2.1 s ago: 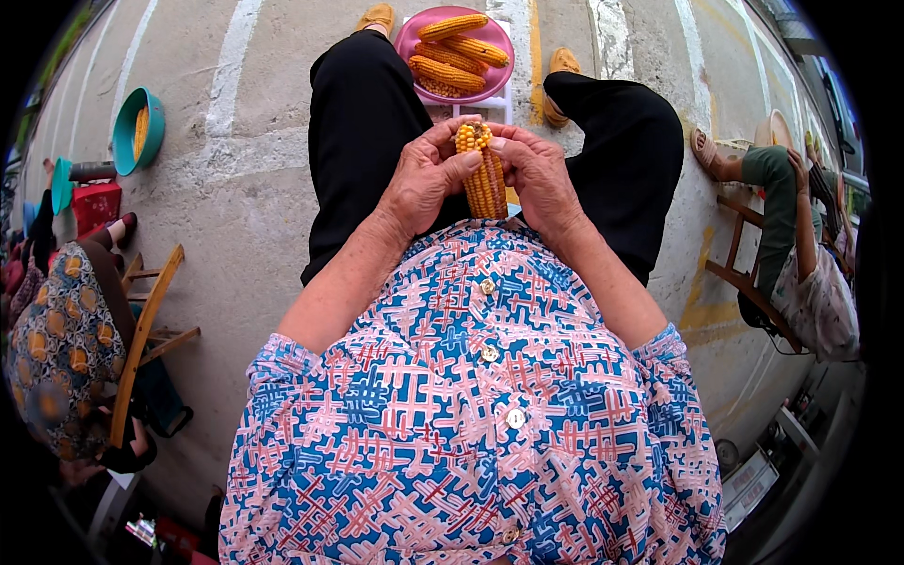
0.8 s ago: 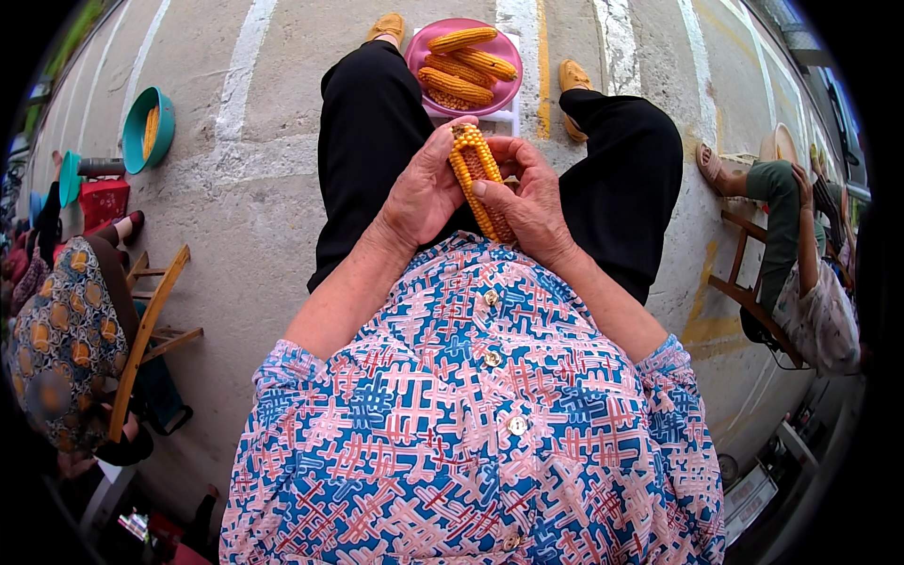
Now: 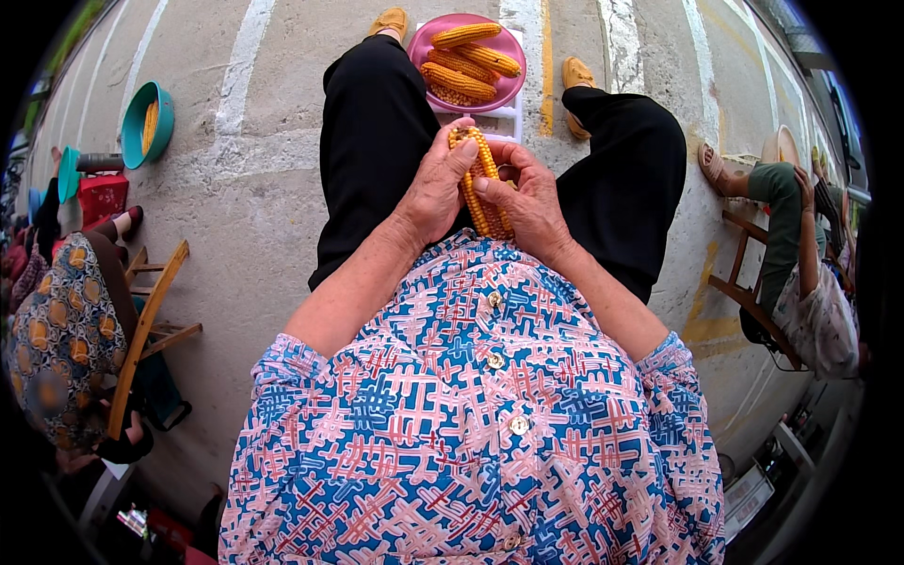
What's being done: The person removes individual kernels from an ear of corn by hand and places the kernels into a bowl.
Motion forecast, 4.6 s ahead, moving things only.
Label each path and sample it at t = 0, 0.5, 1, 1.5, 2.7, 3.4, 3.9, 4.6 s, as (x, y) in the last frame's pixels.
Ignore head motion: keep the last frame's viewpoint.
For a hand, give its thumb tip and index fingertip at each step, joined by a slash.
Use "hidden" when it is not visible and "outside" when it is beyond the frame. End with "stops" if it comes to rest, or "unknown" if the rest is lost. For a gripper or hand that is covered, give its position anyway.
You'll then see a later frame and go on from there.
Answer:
left hand: (467, 136)/(479, 125) (475, 145)/(475, 124) (475, 141)/(477, 134) (481, 149)/(479, 133) (485, 151)/(468, 131) (488, 156)/(463, 129) (489, 176)/(462, 127) (498, 180)/(471, 126)
right hand: (477, 183)/(478, 151) (480, 180)/(478, 151) (478, 182)/(475, 153) (498, 150)/(484, 140) (477, 149)/(464, 143) (481, 143)/(463, 140) (482, 150)/(464, 142) (499, 142)/(478, 137)

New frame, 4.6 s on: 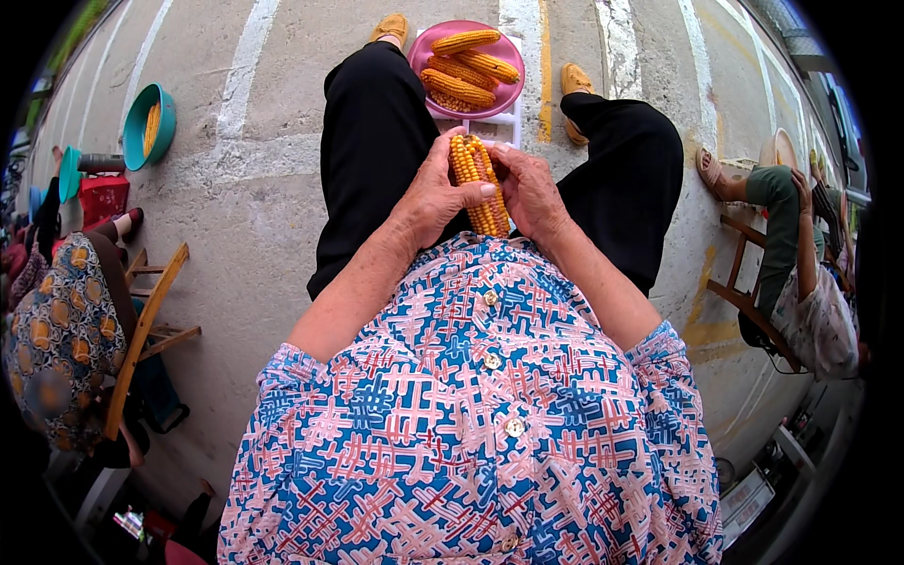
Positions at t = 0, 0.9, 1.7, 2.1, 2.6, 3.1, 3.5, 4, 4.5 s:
right hand: (497, 148)/(477, 143) (500, 148)/(482, 142) (493, 152)/(475, 147) (496, 152)/(478, 145) (494, 146)/(474, 144) (501, 149)/(480, 142) (509, 137)/(487, 134) (488, 140)/(475, 134) (479, 140)/(470, 144)

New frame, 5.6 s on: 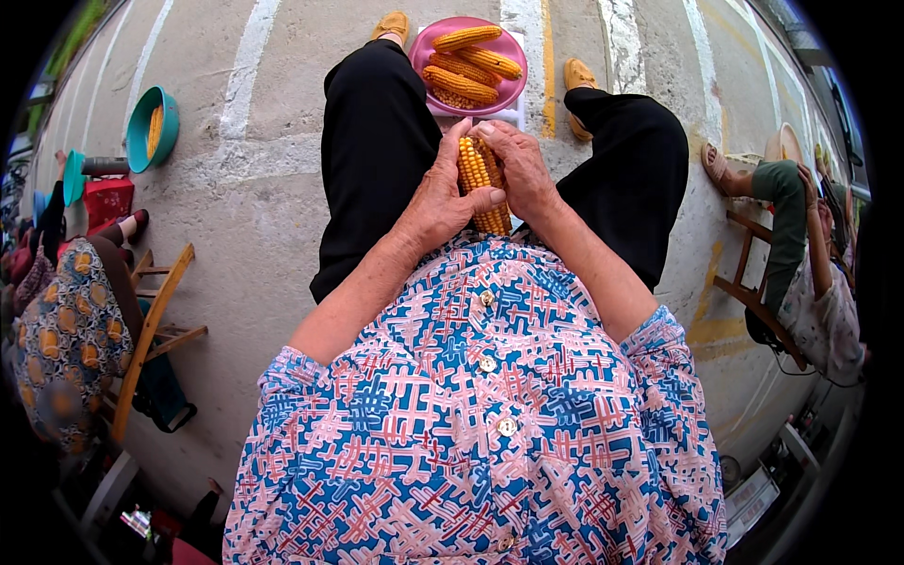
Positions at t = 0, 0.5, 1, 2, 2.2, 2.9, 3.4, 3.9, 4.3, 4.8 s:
partly shelled ear of yellow corn: (484, 184) (483, 183) (482, 182) (322, 165) (309, 174) (292, 178) (297, 173) (300, 166) stops
small handful of corn kernels: hidden hidden hidden hidden hidden (594, 135) (610, 130) (537, 113) hidden hidden
left hand: (504, 194)/(469, 123) (505, 193)/(466, 123) (501, 190)/(465, 123) (301, 134)/(321, 94) (285, 143)/(303, 105) (261, 147)/(284, 114) (268, 143)/(289, 110) (274, 138)/(297, 107) stops
right hand: (488, 126)/(469, 133) (496, 126)/(474, 132) (493, 130)/(471, 134) (624, 120)/(611, 117) (624, 116)/(610, 111) (608, 119)/(596, 114) (628, 112)/(616, 108) (538, 90)/(532, 94) (485, 66)/(480, 73) (484, 56)/(473, 64)

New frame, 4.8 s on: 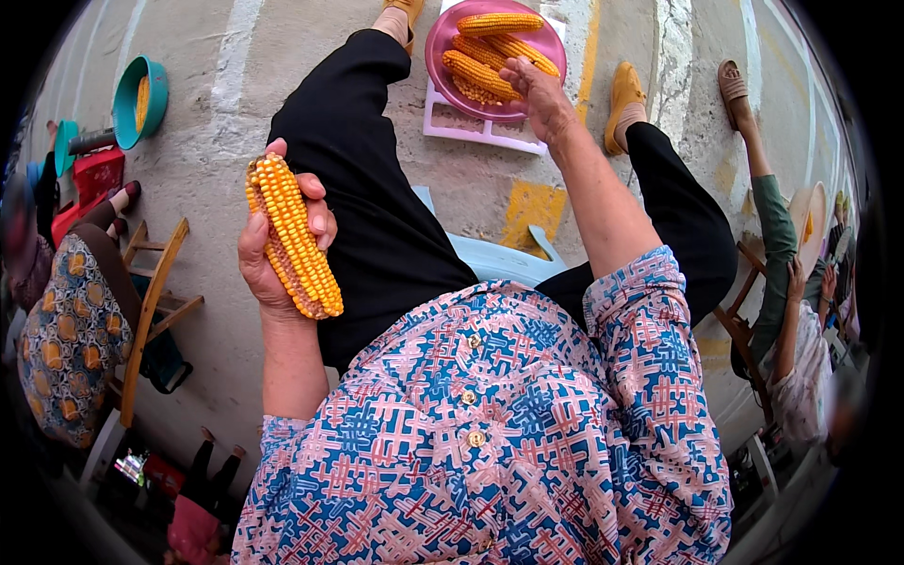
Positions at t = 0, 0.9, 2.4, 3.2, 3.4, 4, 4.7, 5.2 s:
partly shelled ear of yellow corn: (294, 236) (290, 230) (321, 207) (341, 200) (344, 203) (378, 206) (421, 274) (437, 304)
left hand: (255, 217)/(280, 146) (250, 209)/(273, 141) (295, 200)/(296, 138) (318, 187)/(315, 129) (329, 188)/(326, 125) (379, 173)/(377, 109) (441, 258)/(464, 212) (477, 291)/(492, 259)
right hand: (519, 57)/(504, 61) (514, 160)/(508, 161) (521, 217)/(519, 218) (477, 154)/(479, 157) (478, 117)/(477, 117) (505, 177)/(502, 173) (503, 234)/(486, 174) (497, 261)/(488, 249)

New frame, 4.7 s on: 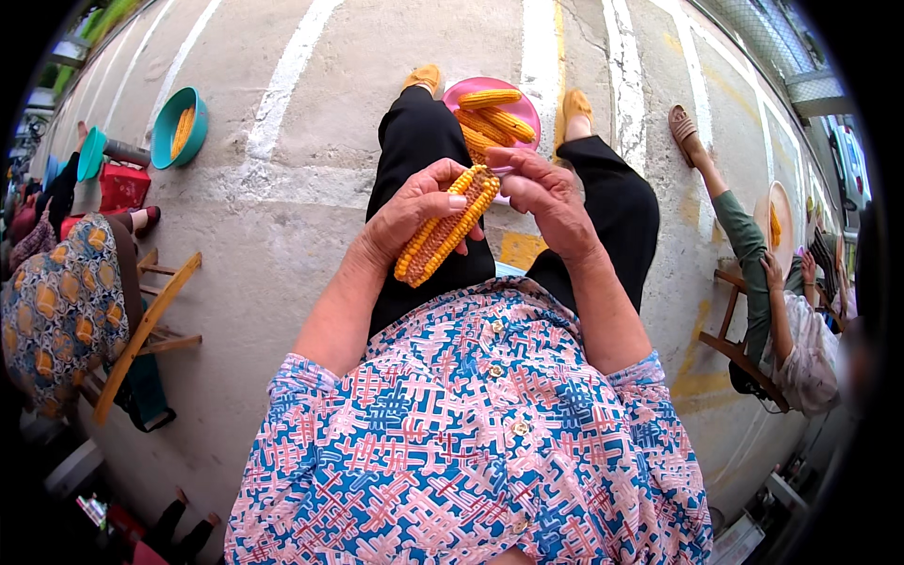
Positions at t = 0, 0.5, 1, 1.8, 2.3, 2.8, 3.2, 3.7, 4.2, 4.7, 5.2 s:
partly shelled ear of yellow corn: (446, 226) (455, 264) (459, 279) (454, 274) (453, 272) (451, 275) (452, 275) (451, 276) (452, 274) (441, 253) (432, 250)
left hand: (464, 199)/(475, 184) (488, 241)/(496, 233) (492, 258)/(499, 250) (482, 252)/(494, 246) (478, 245)/(492, 244) (481, 247)/(493, 249) (484, 248)/(492, 250) (483, 251)/(491, 250) (483, 248)/(491, 247) (451, 216)/(475, 211) (437, 215)/(464, 209)
right hand: (504, 182)/(489, 156) (500, 224)/(493, 222) (510, 223)/(495, 242) (520, 207)/(515, 224) (509, 231)/(501, 229) (498, 235)/(496, 237) (506, 229)/(495, 237) (507, 229)/(494, 237) (519, 214)/(494, 228) (603, 188)/(529, 177) (536, 180)/(525, 178)

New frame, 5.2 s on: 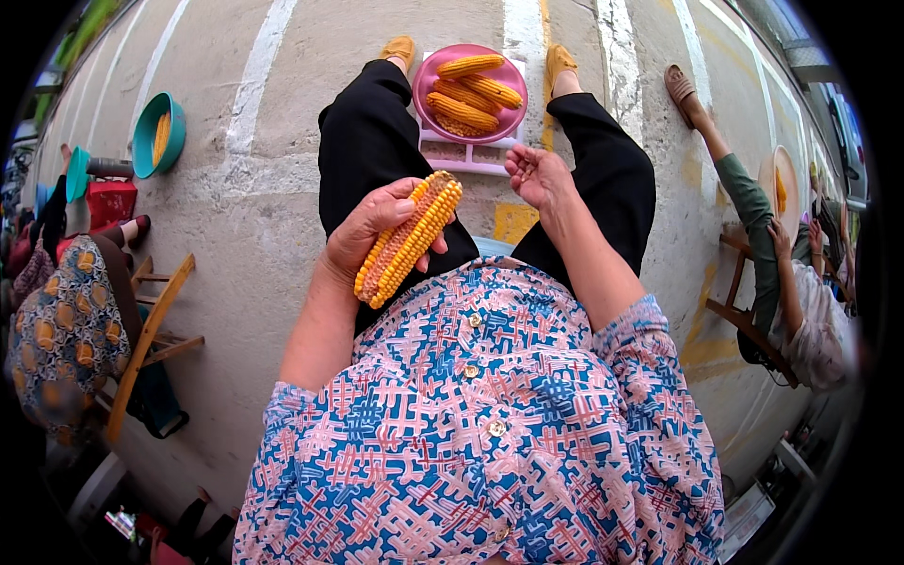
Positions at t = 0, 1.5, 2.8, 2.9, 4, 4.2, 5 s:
partly shelled ear of yellow corn: (408, 239) (426, 230) (435, 161) stops
left hand: (408, 200)/(441, 189) (435, 190)/(455, 188) (407, 149)/(407, 125) (408, 149)/(408, 125) (407, 149)/(416, 130) (403, 147)/(416, 130) (411, 145)/(419, 128)
right hand: (524, 148)/(513, 147) (484, 151)/(464, 163) (482, 235)/(485, 179) (483, 237)/(488, 181) (497, 213)/(505, 203) (513, 200)/(520, 201) (640, 284)/(642, 286)

